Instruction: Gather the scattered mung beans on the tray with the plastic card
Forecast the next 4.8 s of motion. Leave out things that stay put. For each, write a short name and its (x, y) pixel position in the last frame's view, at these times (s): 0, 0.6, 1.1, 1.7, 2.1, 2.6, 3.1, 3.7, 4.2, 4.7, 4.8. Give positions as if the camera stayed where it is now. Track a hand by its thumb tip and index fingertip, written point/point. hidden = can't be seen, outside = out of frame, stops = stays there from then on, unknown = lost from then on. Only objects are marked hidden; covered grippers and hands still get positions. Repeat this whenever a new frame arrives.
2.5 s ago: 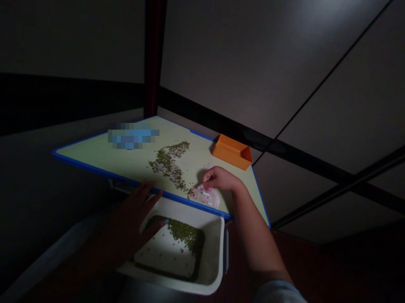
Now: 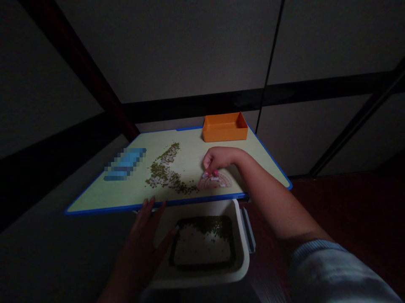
pink semicircular plastic card: (215, 182) (212, 184) (209, 185) (210, 188) (208, 189) (207, 181) (211, 170) (213, 178) (207, 173) (213, 177) (213, 177)
left hand: (170, 231)/(165, 204) (173, 232)/(165, 206) (178, 231)/(167, 204) stops
right hand: (205, 179)/(211, 177) (205, 181)/(210, 179) (201, 181)/(208, 180) (203, 183)/(209, 181) (200, 186)/(209, 183) (202, 175)/(208, 175) (206, 163)/(212, 164) (205, 173)/(210, 173) (201, 167)/(208, 167) (205, 171)/(209, 172) (205, 172)/(209, 173)

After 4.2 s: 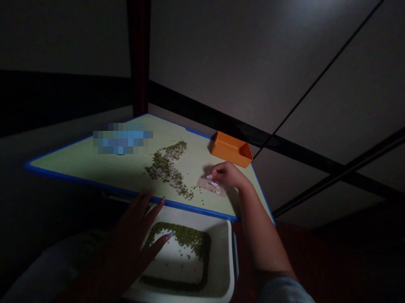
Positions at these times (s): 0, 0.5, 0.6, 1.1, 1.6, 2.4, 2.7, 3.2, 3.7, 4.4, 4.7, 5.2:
pink semicircular plastic card: (211, 186) (216, 191) (216, 192) (213, 189) (211, 192) (217, 197) (216, 193) (211, 203) (210, 200) (209, 193) (212, 191) (212, 191)
right hand: (208, 178)/(214, 181) (210, 184)/(214, 186) (210, 185)/(214, 186) (209, 180)/(215, 184) (207, 183)/(212, 186) (209, 191)/(215, 190) (210, 186)/(214, 187) (205, 197)/(211, 196) (205, 194)/(213, 193) (206, 186)/(212, 187) (209, 182)/(216, 183) (207, 182)/(214, 184)

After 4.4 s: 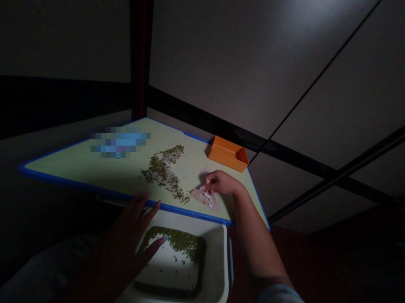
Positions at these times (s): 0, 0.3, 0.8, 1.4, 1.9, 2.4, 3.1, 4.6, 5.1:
pink semicircular plastic card: (205, 197) (208, 195) (208, 195) (204, 194) (207, 190) (209, 192) (208, 192) (210, 185) (205, 184)
right hand: (202, 190)/(208, 191) (206, 186)/(212, 187) (204, 186)/(210, 188) (201, 185)/(208, 188) (205, 180)/(212, 184) (207, 182)/(211, 187) (204, 182)/(211, 186) (208, 176)/(212, 180) (203, 176)/(206, 181)

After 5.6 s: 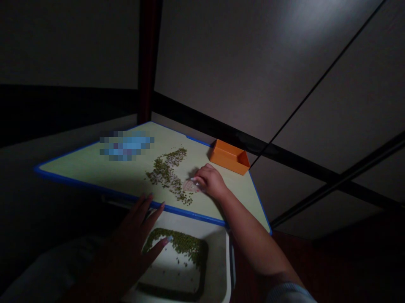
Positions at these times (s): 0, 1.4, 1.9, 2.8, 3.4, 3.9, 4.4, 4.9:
pink semicircular plastic card: (192, 185) (198, 192) (202, 196) (207, 202) (207, 207) (209, 207) (209, 201) (210, 205)
right hand: (191, 178)/(195, 181) (193, 184)/(197, 188) (199, 188)/(203, 191) (204, 195)/(209, 196) (203, 200)/(210, 202) (203, 201)/(210, 202) (205, 194)/(210, 197) (205, 196)/(210, 198)

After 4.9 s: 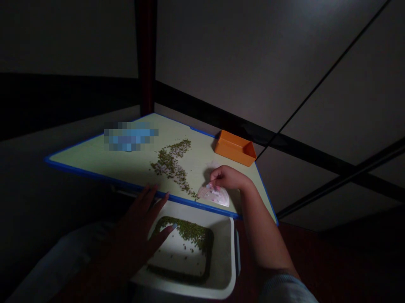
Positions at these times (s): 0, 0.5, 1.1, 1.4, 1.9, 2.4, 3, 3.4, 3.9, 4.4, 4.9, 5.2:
pink semicircular plastic card: (214, 195) (213, 198) (211, 198) (208, 193) (210, 192) (207, 192) (207, 197) (205, 195) (205, 195) (209, 189) (214, 191) (215, 194)
right hand: (209, 186)/(214, 189) (209, 190)/(215, 192) (206, 189)/(212, 191) (205, 186)/(211, 188) (201, 185)/(209, 186) (200, 185)/(207, 187) (200, 190)/(208, 190) (199, 188)/(207, 188) (199, 187)/(208, 188) (203, 180)/(210, 183) (207, 183)/(214, 185) (208, 186)/(213, 189)

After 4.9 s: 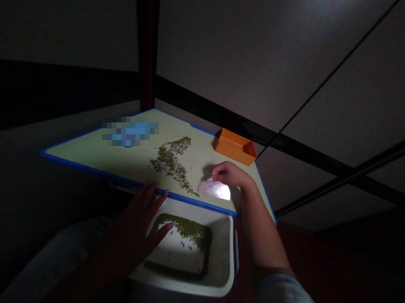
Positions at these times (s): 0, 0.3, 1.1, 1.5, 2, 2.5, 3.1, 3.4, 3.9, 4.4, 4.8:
pink semicircular plastic card: (215, 189) (215, 192) (211, 191) (210, 195) (210, 194) (209, 195) (206, 191) (209, 185) (216, 184) (213, 188) (213, 181)
right hand: (208, 181)/(214, 183) (208, 184)/(213, 187) (206, 182)/(212, 184) (204, 187)/(211, 188) (205, 186)/(211, 188) (204, 188)/(209, 190) (203, 182)/(210, 185) (208, 175)/(215, 179) (213, 175)/(217, 178) (210, 178)/(214, 181) (212, 170)/(217, 175)

